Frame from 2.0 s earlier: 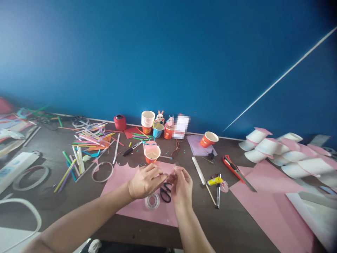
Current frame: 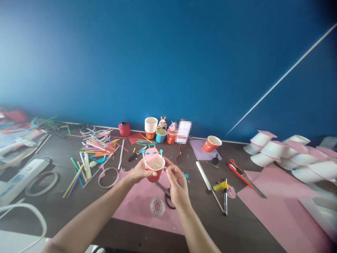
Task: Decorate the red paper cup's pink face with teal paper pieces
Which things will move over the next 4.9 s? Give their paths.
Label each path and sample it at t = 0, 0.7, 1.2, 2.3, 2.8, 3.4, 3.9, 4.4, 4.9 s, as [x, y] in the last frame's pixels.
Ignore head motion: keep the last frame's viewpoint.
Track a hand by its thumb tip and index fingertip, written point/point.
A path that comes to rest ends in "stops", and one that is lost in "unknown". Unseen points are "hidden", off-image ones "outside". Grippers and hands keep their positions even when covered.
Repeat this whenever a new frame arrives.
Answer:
red paper cup with pink face and teal decorations: [154, 167] [151, 171] [150, 174] [150, 172] [151, 165] [155, 165] [156, 168] stops
left hand: [157, 175]/[160, 158] [151, 183]/[158, 159] [149, 191]/[158, 162] [147, 176]/[151, 159] [145, 164]/[146, 158] [150, 173]/[154, 165] [154, 173]/[155, 168] [154, 173]/[159, 167] [157, 179]/[159, 174]
right hand: [168, 169]/[167, 172] [173, 174]/[171, 181] [172, 176]/[171, 182] [169, 168]/[169, 173] [162, 171]/[160, 173] [157, 176]/[156, 179] [164, 173]/[164, 177] [171, 167]/[169, 169] [168, 164]/[167, 169]

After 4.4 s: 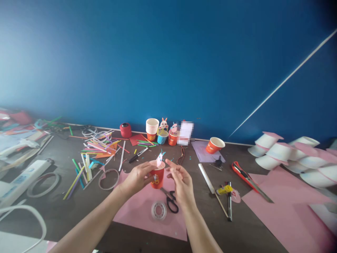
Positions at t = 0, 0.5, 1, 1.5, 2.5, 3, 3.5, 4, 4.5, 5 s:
left hand: [155, 176]/[160, 169] [158, 182]/[160, 176] [158, 177]/[157, 176] [161, 179]/[157, 180] [161, 181]/[157, 180] [161, 181]/[159, 173] [161, 182]/[164, 170] stops

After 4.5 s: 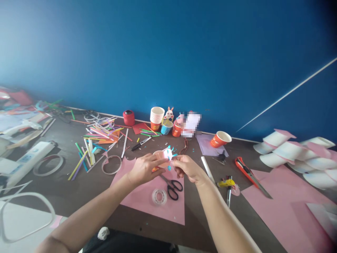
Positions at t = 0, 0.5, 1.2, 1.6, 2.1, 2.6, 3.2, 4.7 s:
right hand: [171, 162]/[174, 166] [174, 163]/[176, 165] [169, 162]/[171, 166] [169, 161]/[171, 167] [169, 161]/[171, 167] [170, 159]/[168, 166] [170, 171]/[169, 170] [168, 170]/[168, 172]

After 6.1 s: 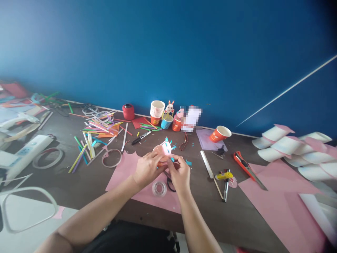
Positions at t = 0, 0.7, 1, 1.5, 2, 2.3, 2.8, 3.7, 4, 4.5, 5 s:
left hand: [167, 166]/[166, 159] [159, 145]/[155, 146] [159, 144]/[154, 146] [155, 145]/[152, 144] [156, 144]/[154, 145] [156, 144]/[155, 145] [156, 144]/[154, 146] [150, 144]/[149, 146] [151, 146]/[150, 145] [162, 143]/[162, 130] [167, 145]/[167, 145]
right hand: [168, 160]/[169, 158] [170, 153]/[169, 149] [167, 147]/[168, 142] [161, 143]/[162, 144] [158, 142]/[158, 143] [158, 142]/[158, 144] [158, 144]/[158, 144] [175, 170]/[174, 171] [176, 149]/[174, 145] [170, 149]/[168, 147] [168, 148]/[168, 148]

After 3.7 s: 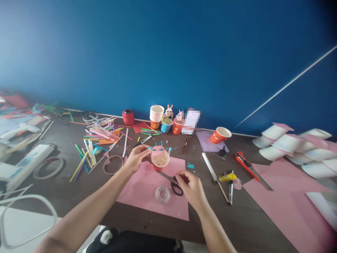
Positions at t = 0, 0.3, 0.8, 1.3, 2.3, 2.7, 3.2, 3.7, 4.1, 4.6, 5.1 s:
black-handled scissors: [172, 181] [172, 181] [172, 181] [172, 181] [172, 181] [172, 181] [172, 181] [172, 181] [172, 181] [173, 180] [181, 187]
left hand: [152, 148]/[151, 149] [153, 150]/[152, 149] [164, 146]/[163, 133] [169, 148]/[169, 147] [169, 148]/[170, 148] [170, 148]/[170, 148] [164, 138]/[165, 138] [157, 154]/[156, 146] [153, 157]/[152, 151] [153, 149]/[152, 147] [153, 146]/[153, 147]
right hand: [178, 173]/[177, 174] [178, 152]/[175, 148] [172, 152]/[170, 150] [170, 151]/[170, 151] [172, 150]/[171, 151] [170, 151]/[170, 153] [172, 151]/[170, 152] [168, 151]/[167, 149] [175, 159]/[175, 153] [179, 186]/[178, 179] [191, 193]/[187, 192]

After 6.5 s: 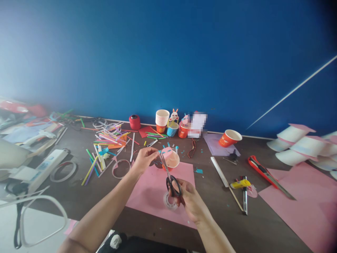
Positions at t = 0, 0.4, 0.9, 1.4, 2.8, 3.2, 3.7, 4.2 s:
right hand: [173, 181]/[172, 188] [171, 180]/[168, 187] [169, 181]/[165, 188] [168, 182]/[166, 188] [168, 179]/[167, 185] stops

